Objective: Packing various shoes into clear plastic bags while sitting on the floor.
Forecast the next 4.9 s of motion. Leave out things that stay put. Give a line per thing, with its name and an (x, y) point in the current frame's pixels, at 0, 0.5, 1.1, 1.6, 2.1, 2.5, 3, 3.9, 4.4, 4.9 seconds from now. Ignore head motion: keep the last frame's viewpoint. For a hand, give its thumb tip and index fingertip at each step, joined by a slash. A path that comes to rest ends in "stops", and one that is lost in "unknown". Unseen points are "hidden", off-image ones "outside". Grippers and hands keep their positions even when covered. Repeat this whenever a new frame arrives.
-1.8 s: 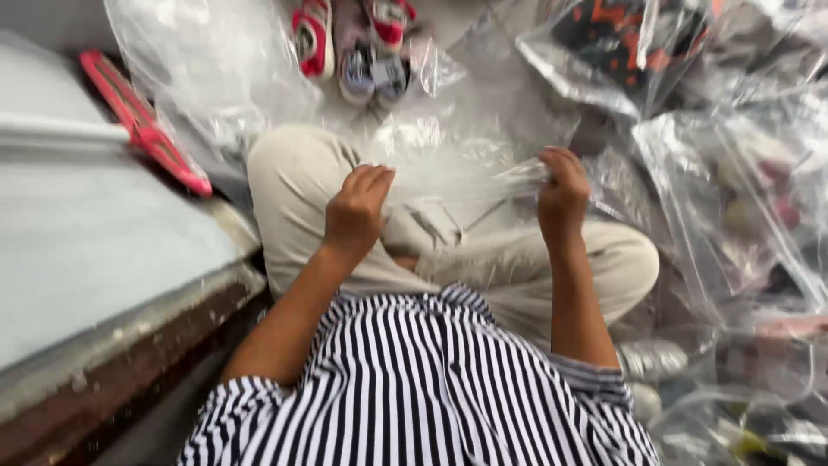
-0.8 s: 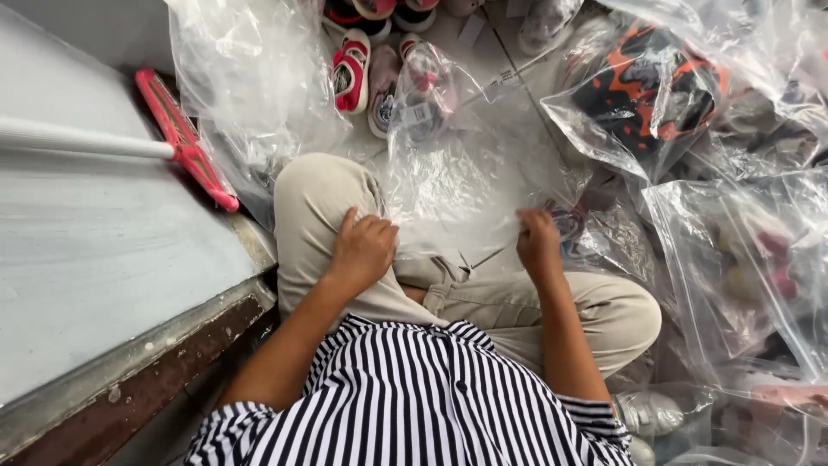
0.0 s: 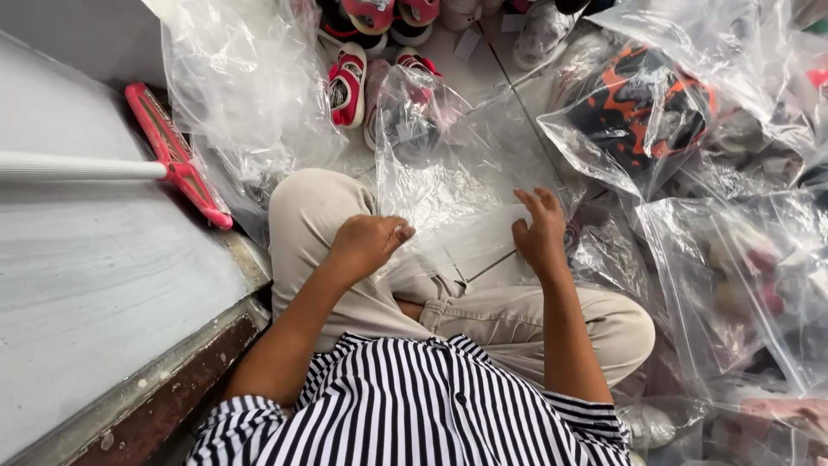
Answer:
clear plastic zip bag: (459, 179) (439, 209) (439, 209) (439, 209) (439, 209) (439, 209) (439, 209) (458, 201) (464, 199) (470, 206)
pink sandal with crumpled paper stuffing: (370, 13) (370, 13) outside outside outside (304, 58) (312, 123) stops
pink sandal with white tag: (418, 10) (418, 10) outside outside outside (437, 33) (540, 222) (487, 193) (498, 177) (498, 169)
left hand: (412, 229)/(404, 224) (368, 54)/(347, 52) outside/(340, 11) (374, 3)/(348, 9) (355, 71)/(343, 50) (319, 117)/(322, 108) (440, 225)/(436, 187) (494, 297)/(508, 273) (433, 252)/(409, 214) (428, 253)/(434, 215)
right hand: (523, 222)/(517, 191) (435, 81)/(438, 73) outside/(428, 6) outside/(426, 1) (406, 39)/(413, 34) (455, 83)/(457, 50) (576, 284)/(576, 266) (503, 255)/(501, 245) (508, 217)/(499, 211) (511, 211)/(503, 205)

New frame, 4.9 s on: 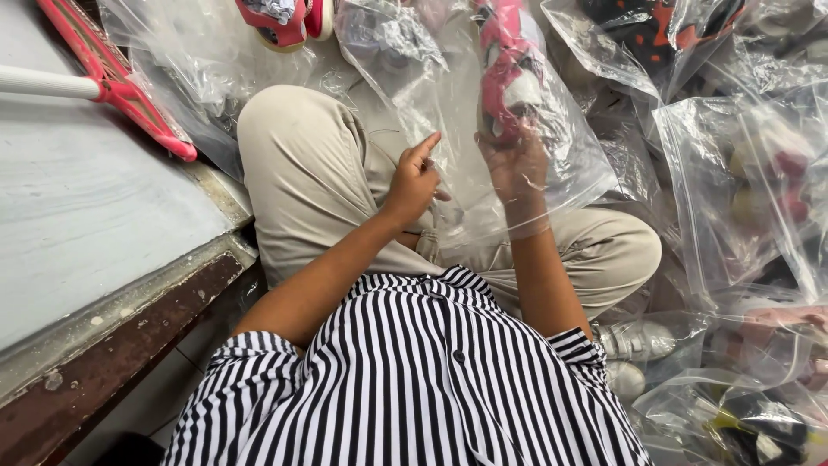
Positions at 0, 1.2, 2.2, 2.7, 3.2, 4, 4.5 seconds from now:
clear plastic zip bag: (476, 123) (494, 146) (483, 169) (503, 126) (500, 137) (493, 149) (498, 136)
pink sandal with crumpled paper stuffing: (276, 19) (276, 19) (514, 107) (536, 275) (472, 118) (469, 102) (469, 104)
pink sandal with white tag: (508, 71) (517, 94) (517, 94) (517, 94) (517, 94) (517, 94) (522, 109)
left hand: (431, 178)/(436, 134) (442, 163)/(445, 141) (461, 198)/(460, 171) (485, 189)/(482, 176) (498, 235)/(506, 220) (423, 236)/(406, 215) (405, 185)/(416, 167)
right hand: (524, 124)/(514, 118) (375, 130)/(380, 116) (541, 178)/(578, 141) (556, 322)/(578, 283) (450, 159)/(475, 160) (546, 243)/(556, 236) (590, 205)/(588, 189)

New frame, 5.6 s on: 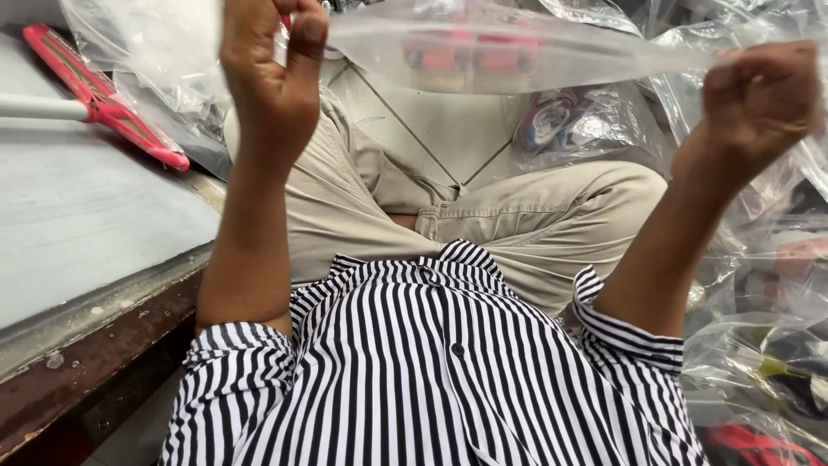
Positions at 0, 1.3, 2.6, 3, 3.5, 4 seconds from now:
clear plastic zip bag: (485, 49) outside (631, 59) (456, 105) (442, 106) (440, 118)
pink sandal with crumpled paper stuffing: (437, 52) outside (572, 62) (425, 101) (430, 92) (430, 92)
pink sandal with white tag: (505, 52) outside (644, 97) (477, 114) (494, 96) (494, 96)
left hand: (312, 10)/(315, 32) outside outside (343, 83)/(351, 92) (473, 131)/(484, 108) (508, 152)/(503, 149)
right hand: (706, 55)/(742, 78) outside outside/(822, 136) (549, 130)/(552, 134) (527, 141)/(531, 144) (527, 156)/(534, 141)

